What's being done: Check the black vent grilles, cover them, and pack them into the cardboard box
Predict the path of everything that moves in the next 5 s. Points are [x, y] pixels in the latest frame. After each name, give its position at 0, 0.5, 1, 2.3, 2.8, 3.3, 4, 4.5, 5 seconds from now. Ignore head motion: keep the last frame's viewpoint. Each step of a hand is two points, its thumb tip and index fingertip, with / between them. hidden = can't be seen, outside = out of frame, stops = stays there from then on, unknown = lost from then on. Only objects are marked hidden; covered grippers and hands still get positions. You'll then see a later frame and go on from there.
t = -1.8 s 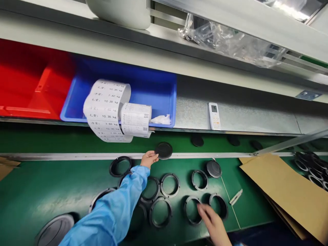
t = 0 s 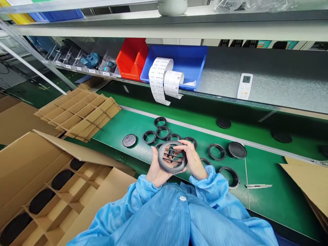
black round vent grille: [172, 156] [170, 153] [186, 150] [304, 86] [289, 98] stops
black round vent grille: [223, 123] [223, 123] [223, 123] [223, 123] [223, 123] [209, 115] [185, 141] [179, 150] [162, 151]
left hand: [155, 147]/[174, 145] [156, 142]/[174, 142] [174, 138]/[190, 142] [189, 135]/[192, 136] [180, 141]/[180, 142] unknown
right hand: [189, 148]/[174, 149] [186, 145]/[173, 147] [197, 145]/[193, 144] [312, 95]/[306, 99] [277, 125]/[268, 125] [209, 116]/[213, 119] [194, 136]/[187, 134] [194, 141]/[180, 142] unknown

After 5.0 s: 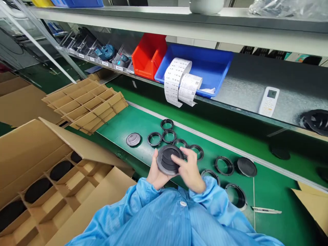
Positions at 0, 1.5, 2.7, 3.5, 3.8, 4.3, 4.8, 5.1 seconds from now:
black round vent grille: [170, 159] [161, 121] [163, 124] stops
black round vent grille: [280, 152] [280, 152] [280, 152] [168, 158] [168, 157] [159, 163] [155, 142] [150, 140]

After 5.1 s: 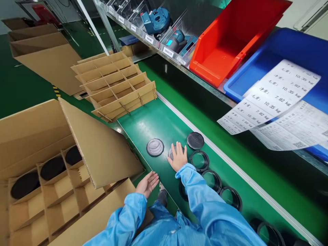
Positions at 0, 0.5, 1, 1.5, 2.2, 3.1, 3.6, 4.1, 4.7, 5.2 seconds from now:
black round vent grille: [195, 140] [195, 140] [195, 140] [195, 140] [195, 140] [195, 140] [194, 140] [124, 236] [100, 162] [99, 159]
black round vent grille: [174, 153] [176, 155] [176, 155] [176, 155] [176, 155] [176, 155] [178, 158] [50, 231] [82, 173] [73, 172]
black round vent grille: [155, 147] [161, 148] [197, 198] outside [201, 199] [197, 160] [198, 164] stops
left hand: [154, 173]/[154, 173] [159, 155]/[152, 156] [180, 185]/[198, 186] [210, 219]/[236, 219] [194, 186]/[204, 189] [170, 172]/[169, 174] [187, 175]/[180, 150] [71, 232]/[45, 218] [92, 179]/[87, 163] [90, 175]/[87, 162]
right hand: [168, 154]/[173, 143] [173, 154]/[175, 144] [205, 200]/[206, 181] outside/[238, 220] [192, 221]/[198, 183] [190, 159]/[200, 150] [189, 145]/[196, 133] [137, 238]/[124, 202] [103, 171]/[108, 151] [98, 211]/[102, 201]

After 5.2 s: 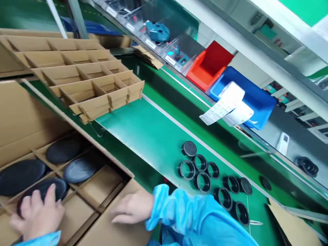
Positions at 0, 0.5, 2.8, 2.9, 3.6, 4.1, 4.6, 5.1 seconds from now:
black round vent grille: [189, 148] [189, 147] hidden hidden hidden hidden outside outside
black round vent grille: [265, 182] [265, 182] [265, 182] [265, 182] [264, 172] [238, 161] [238, 179] [239, 180]
left hand: [71, 192]/[59, 176] [97, 181]/[95, 182] unknown
right hand: [112, 220]/[109, 210] [187, 156]/[189, 143] [254, 185]/[251, 186] [256, 186]/[254, 187] [257, 168]/[258, 170] [251, 177]/[238, 181] [245, 173]/[227, 170] [258, 171]/[235, 170]

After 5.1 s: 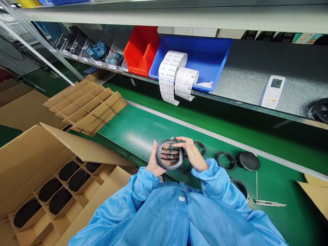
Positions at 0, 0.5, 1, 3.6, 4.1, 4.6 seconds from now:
black round vent grille: [170, 154] [166, 157] [180, 143] [30, 234] stops
black round vent grille with collar: [250, 161] [250, 161] [250, 161] [119, 187] [115, 190] [109, 189]
left hand: [157, 141]/[174, 139] [159, 146]/[170, 148] [158, 154]/[163, 158] [37, 235]/outside [58, 208]/[52, 204] [78, 211]/[100, 179]
right hand: [187, 142]/[173, 146] [166, 174]/[164, 158] [176, 153]/[180, 136] [92, 208]/[84, 179] [91, 213]/[89, 178] [119, 186]/[117, 179]

